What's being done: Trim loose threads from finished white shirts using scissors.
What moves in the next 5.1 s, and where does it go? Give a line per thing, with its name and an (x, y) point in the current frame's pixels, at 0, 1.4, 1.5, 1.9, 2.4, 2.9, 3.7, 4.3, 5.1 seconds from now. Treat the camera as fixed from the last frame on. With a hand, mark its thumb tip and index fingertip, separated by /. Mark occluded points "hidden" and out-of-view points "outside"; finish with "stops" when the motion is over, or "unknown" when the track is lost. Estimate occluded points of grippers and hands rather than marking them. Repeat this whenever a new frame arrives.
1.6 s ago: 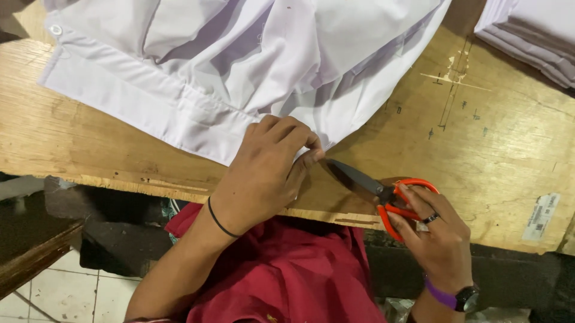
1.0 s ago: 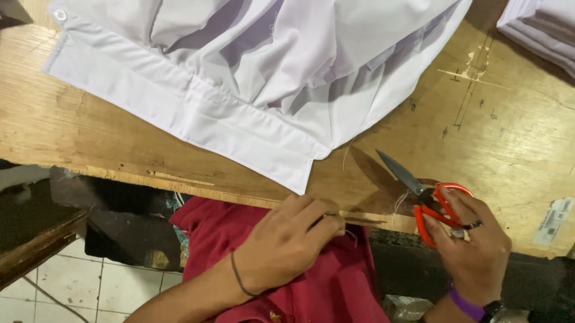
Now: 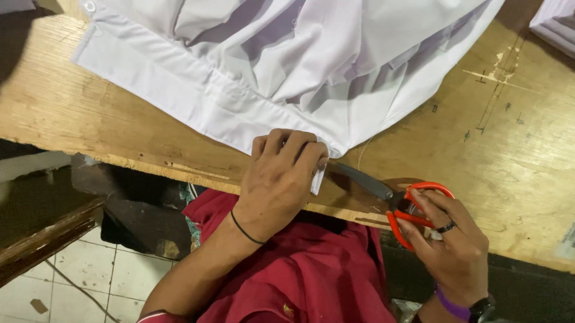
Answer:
orange-handled scissors: (397, 200) (389, 194) (388, 193) (384, 192) (410, 196) (439, 199) (509, 223) (552, 254) (566, 256)
white collared shirt: (287, 72) (289, 67) (290, 68) (291, 66) (294, 60) (302, 50) (282, 56) stops
left hand: (317, 156)/(318, 158) (319, 151)/(319, 151) (319, 151)/(319, 151) (321, 150)/(320, 153) (309, 150)/(309, 150) (298, 8)/(296, 18) (407, 210)/(438, 188) (481, 279)/(521, 225) (402, 146)/(413, 90)
right hand: (401, 218)/(415, 193) (393, 212)/(405, 185) (392, 211)/(405, 184) (389, 209)/(400, 181) (410, 213)/(425, 186) (434, 215)/(456, 191) (504, 234)/(528, 220) (542, 272)/(570, 260) (547, 260)/outside

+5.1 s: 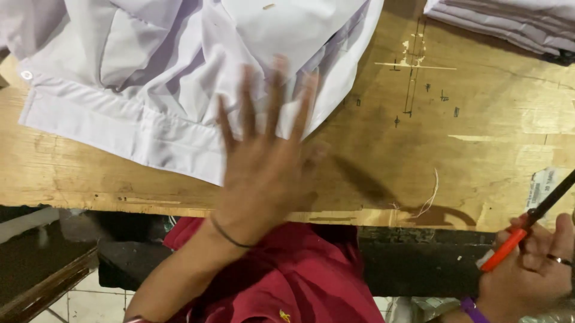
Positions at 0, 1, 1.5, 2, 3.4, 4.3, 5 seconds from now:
orange-handled scissors: (530, 218) (370, 91) (360, 151) (397, 139) (321, 113) (330, 109) (355, 103)
white collared shirt: (211, 76) (212, 69) (210, 61) (274, 37) (230, 25) (204, 54) (199, 40)
left hand: (333, 140)/(317, 88) (191, 161)/(150, 96) (136, 117)/(110, 51) outside (96, 49)/(58, 13) (165, 130)/(178, 105) (213, 112)/(207, 111)
right hand: (515, 226)/(562, 211) (353, 112)/(371, 82) (338, 171)/(364, 136) (377, 161)/(400, 125) (317, 134)/(325, 93) (331, 134)/(328, 93) (290, 149)/(357, 82)

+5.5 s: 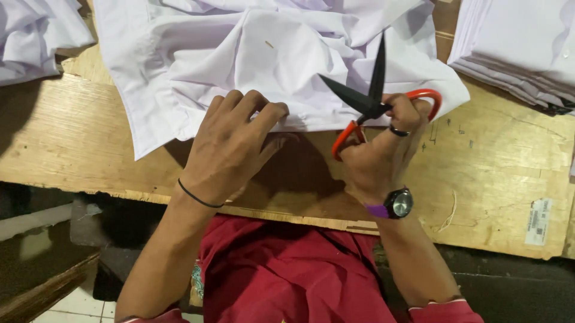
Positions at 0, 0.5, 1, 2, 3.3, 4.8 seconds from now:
orange-handled scissors: (375, 109) (488, 167) (489, 169) (313, 187) (295, 180) (335, 172)
white collared shirt: (274, 63) (285, 86) (284, 102) (294, 104) stops
left hand: (278, 130)/(277, 115) (233, 144)/(265, 138) (240, 149)/(247, 126) (221, 166)/(221, 167) (213, 170)/(222, 171) (115, 143)/(95, 122)
right hand: (371, 131)/(388, 105) (473, 180)/(494, 162) (492, 173)/(488, 154) (319, 205)/(314, 173) (303, 196)/(296, 167) (335, 185)/(341, 159)

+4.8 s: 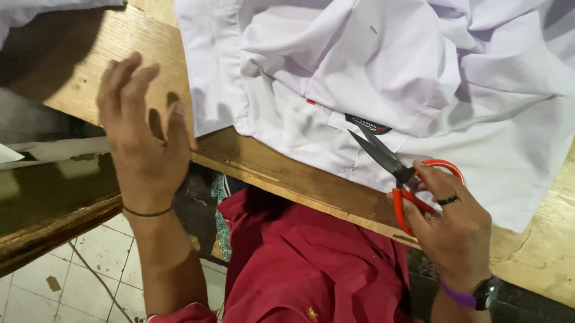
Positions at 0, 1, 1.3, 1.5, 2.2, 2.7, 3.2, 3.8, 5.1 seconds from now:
orange-handled scissors: (405, 177) (439, 202) (447, 209) (449, 211) (431, 187) (427, 182) (424, 179) (419, 176) (437, 191)
white collared shirt: (377, 90) (371, 91) (367, 91) stops
left hand: (177, 99)/(160, 72) (336, 169)/(344, 156) (367, 151)/(364, 141) (360, 140)/(366, 143) (368, 140)/(371, 140) (364, 152)/(379, 142) (368, 160)/(379, 153) (370, 159)/(382, 152) (372, 144)/(381, 147)
right hand: (401, 191)/(418, 163) (432, 218)/(458, 191) (441, 227)/(468, 201) (444, 228)/(470, 204) (435, 205)/(450, 180) (432, 201)/(445, 177) (428, 197)/(442, 171) (424, 194)/(437, 169) (442, 206)/(454, 184)

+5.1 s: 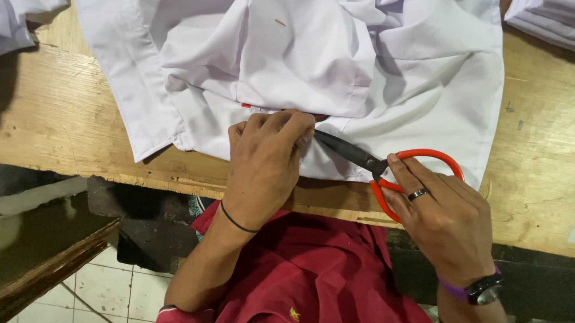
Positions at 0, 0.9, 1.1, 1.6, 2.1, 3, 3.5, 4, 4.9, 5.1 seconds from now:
orange-handled scissors: (378, 168) (373, 163) (372, 162) (369, 160) (364, 158) (569, 240) outside outside (399, 203) (367, 193)
white collared shirt: (296, 81) (295, 81) (294, 80) (294, 81) (294, 81) (285, 79) (285, 79) (285, 79) (293, 86) (299, 84)
left hand: (302, 135)/(310, 136) (303, 141)/(310, 140) (304, 140)/(309, 140) (311, 138)/(311, 140) (309, 140)/(311, 142) (477, 223)/(492, 206) (480, 253)/(500, 215) (468, 287)/(500, 237) (283, 180)/(293, 172) (280, 169)/(277, 167)
right hand: (387, 182)/(392, 158) (382, 177)/(385, 152) (381, 177)/(384, 150) (375, 176)/(381, 147) (372, 174)/(377, 146) (546, 245)/outside (562, 261)/outside (557, 273)/outside (397, 218)/(413, 192) (372, 211)/(379, 179)

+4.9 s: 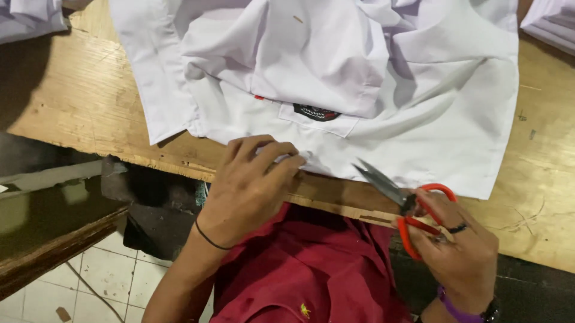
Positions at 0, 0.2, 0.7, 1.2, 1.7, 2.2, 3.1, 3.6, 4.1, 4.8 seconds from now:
orange-handled scissors: (409, 203) (377, 190) (371, 184) (365, 182) (371, 185) (370, 184) (371, 184) (369, 183) (365, 181) (361, 178)
left hand: (295, 169)/(305, 162) (293, 159)/(290, 157) (285, 148)/(285, 151) (281, 151)/(286, 152) (288, 150)/(288, 151) (286, 148)/(286, 150) (285, 150)/(288, 152) (284, 155)/(290, 154) (279, 156)/(290, 156) (251, 148)/(258, 152)
right hand: (406, 217)/(424, 192) (381, 208)/(390, 176) (380, 205)/(385, 171) (375, 201)/(381, 168) (381, 205)/(388, 173) (380, 205)/(386, 170) (379, 203)/(388, 172) (378, 203)/(386, 171) (376, 199)/(382, 168) (369, 196)/(377, 163)

